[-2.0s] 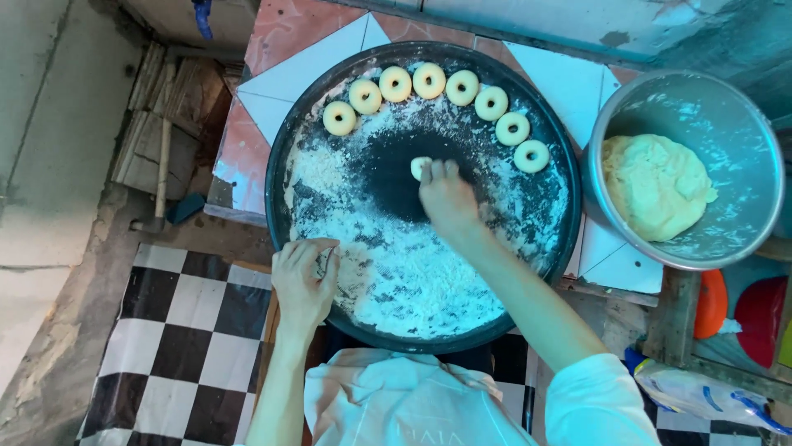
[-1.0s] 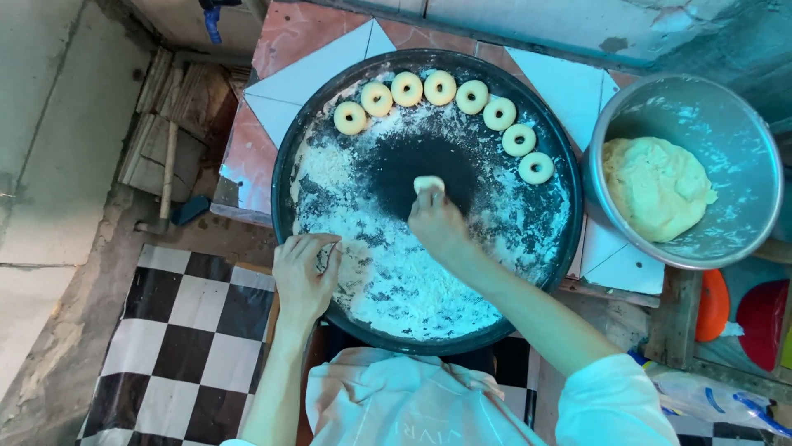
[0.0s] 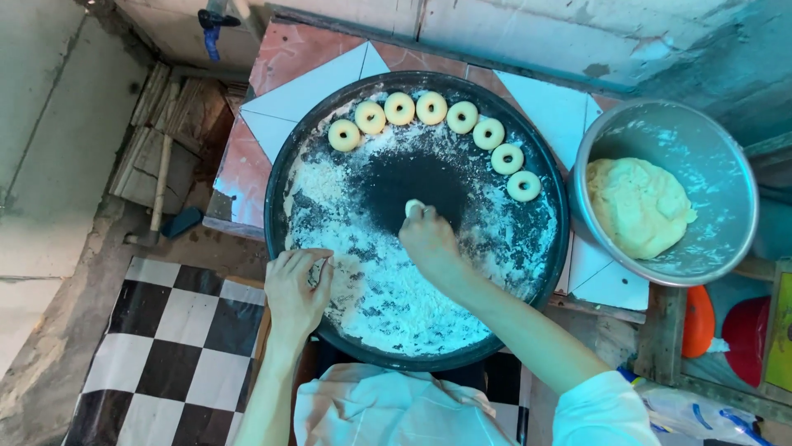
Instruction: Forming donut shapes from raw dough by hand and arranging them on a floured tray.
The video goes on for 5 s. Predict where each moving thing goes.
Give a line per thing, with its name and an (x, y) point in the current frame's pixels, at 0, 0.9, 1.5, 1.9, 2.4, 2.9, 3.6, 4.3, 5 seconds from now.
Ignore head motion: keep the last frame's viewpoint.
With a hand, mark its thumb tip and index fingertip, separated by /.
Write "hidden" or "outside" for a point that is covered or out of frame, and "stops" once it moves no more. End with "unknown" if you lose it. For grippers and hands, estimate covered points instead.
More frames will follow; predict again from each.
small dough ball: (415, 208) (416, 190) (411, 176) (419, 199) (417, 174) (419, 203) (420, 190) (444, 208) (447, 209)
right hand: (416, 218)/(418, 218) (422, 194)/(423, 187) (421, 162)/(426, 153) (418, 207)/(419, 209) (430, 155)/(429, 149) (416, 221)/(410, 212) (413, 193)/(419, 193) (447, 188)/(438, 190) (447, 197)/(455, 197)

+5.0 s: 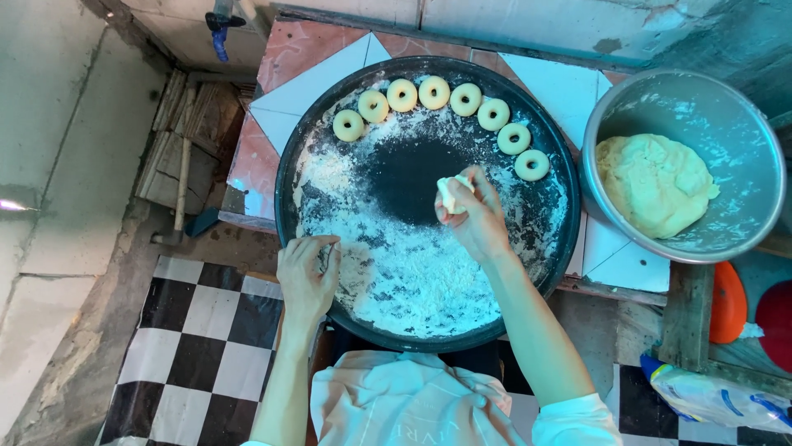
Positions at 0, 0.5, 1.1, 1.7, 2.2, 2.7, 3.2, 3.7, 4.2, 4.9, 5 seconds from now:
small dough ball: (453, 193) (443, 206) (458, 206) (449, 205) (433, 222) (419, 238) (442, 238) (442, 237) (445, 247) (433, 225) (434, 231)
left hand: (336, 243)/(342, 239) (337, 243)/(343, 240) (337, 243)/(343, 240) (339, 242)/(342, 235) (430, 203)/(423, 175) (395, 206)/(420, 205) (411, 203)/(444, 201) (413, 204)/(446, 201) (437, 221)/(465, 212) (391, 196)/(450, 190) (410, 196)/(451, 195)
right hand: (453, 181)/(461, 181) (441, 205)/(448, 154) (527, 176)/(461, 199) (474, 184)/(445, 185) (476, 204)/(440, 175) (455, 225)/(458, 231) (446, 224)/(446, 229) (454, 225)/(451, 226) (433, 247)/(495, 187) (423, 272)/(419, 220) (444, 233)/(466, 190)

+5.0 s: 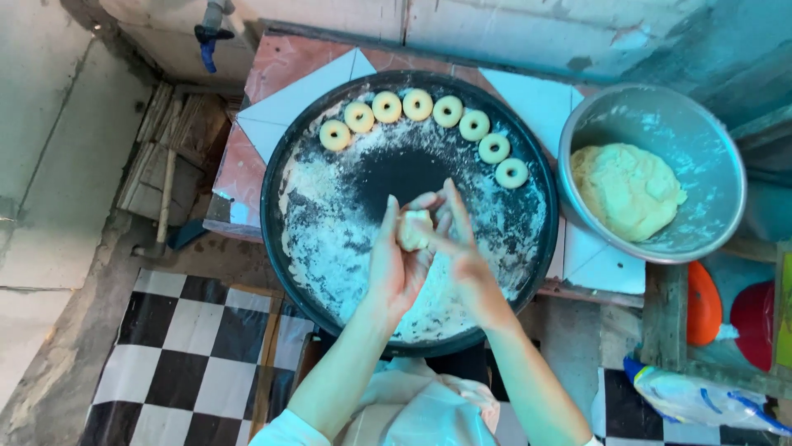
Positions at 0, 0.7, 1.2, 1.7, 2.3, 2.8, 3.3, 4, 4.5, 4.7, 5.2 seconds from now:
left hand: (391, 195)/(429, 195) (405, 207)/(414, 194) (397, 206)/(423, 205) (391, 202)/(405, 232) (403, 210)/(429, 207) (402, 211)/(431, 207) (400, 212)/(432, 210) (409, 212)/(429, 209) (432, 244)/(443, 197) (394, 214)/(406, 166) (440, 244)/(448, 203)
right hand: (424, 231)/(445, 192) (460, 233)/(461, 236) (423, 229)/(428, 234) (440, 223)/(439, 242) (417, 232)/(429, 237) (414, 229)/(428, 234) (413, 232)/(421, 235) (444, 220)/(430, 225) (438, 208)/(439, 160) (431, 242)/(448, 159) (419, 233)/(463, 171)

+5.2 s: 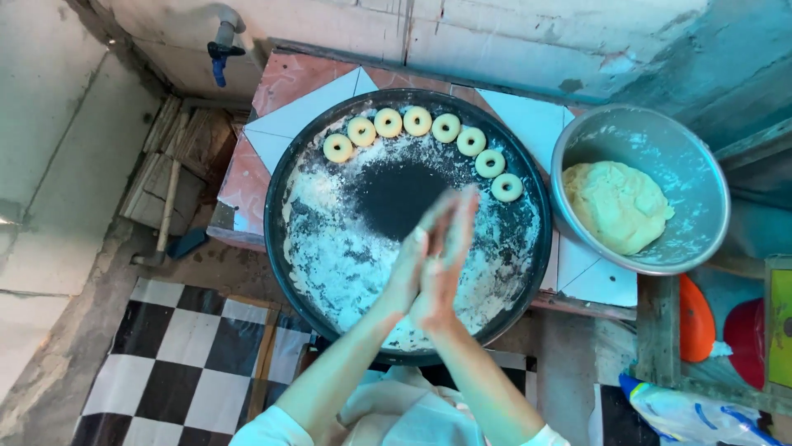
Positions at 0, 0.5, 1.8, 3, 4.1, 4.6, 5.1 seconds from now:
left hand: (445, 258)/(452, 219) (374, 216)/(389, 258) (441, 275)/(437, 226) (322, 242)/(287, 215) (326, 246)/(300, 218) stops
right hand: (426, 247)/(468, 189) (437, 244)/(428, 247) (465, 218)/(480, 179) (375, 167)/(388, 140) (352, 168)/(360, 136) (378, 215)/(364, 170) (375, 229)/(367, 200)

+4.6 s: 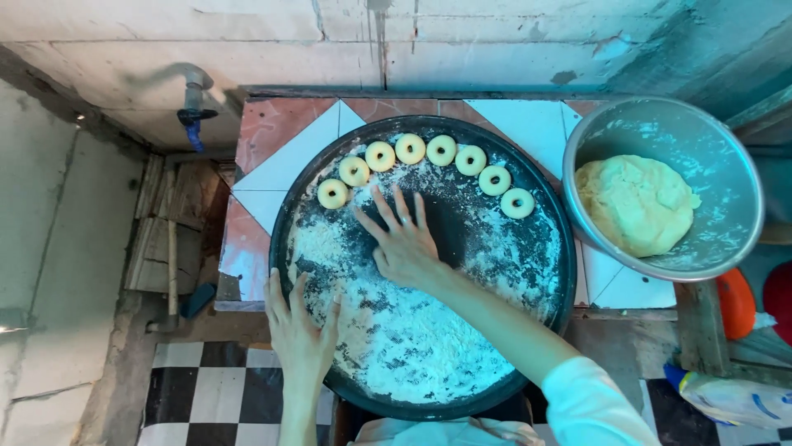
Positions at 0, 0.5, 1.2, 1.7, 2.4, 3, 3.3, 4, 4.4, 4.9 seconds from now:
right hand: (380, 250)/(357, 206) (380, 267)/(366, 235) (387, 251)/(371, 206) (413, 253)/(392, 213) (390, 251)/(371, 217) (372, 260)/(372, 221) (400, 200)/(403, 161) (402, 212)/(403, 173) (358, 234)/(351, 198) (378, 260)/(353, 222)

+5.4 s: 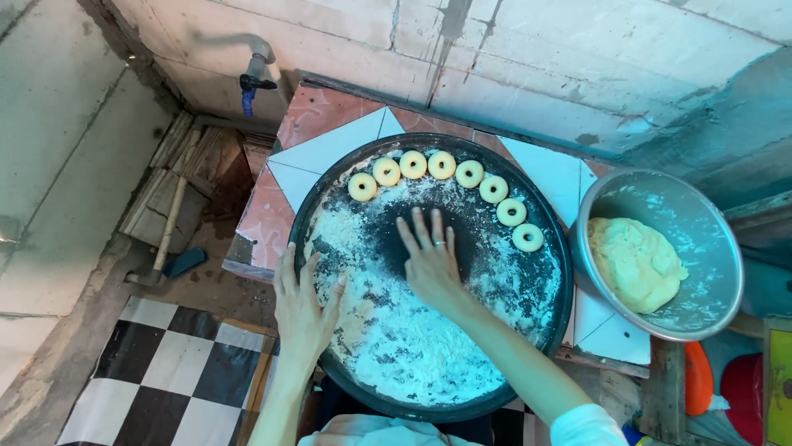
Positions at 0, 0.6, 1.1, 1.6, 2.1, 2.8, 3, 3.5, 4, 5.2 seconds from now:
left hand: (346, 278)/(318, 254) (348, 281)/(320, 255) (343, 281)/(316, 255) (344, 278)/(316, 254) (349, 277)/(321, 253) (348, 276)/(322, 253) (347, 277)/(320, 252) (342, 279)/(311, 250) (344, 274)/(313, 245) (371, 284)/(327, 248)
right hand: (413, 258)/(398, 219) (397, 273)/(390, 233) (418, 253)/(421, 219) (410, 213)/(423, 182) (389, 209)/(403, 181) (401, 200)/(415, 175) (415, 238)/(429, 204) (414, 200)/(429, 168) (378, 216)/(367, 206) (566, 329)/(575, 295)

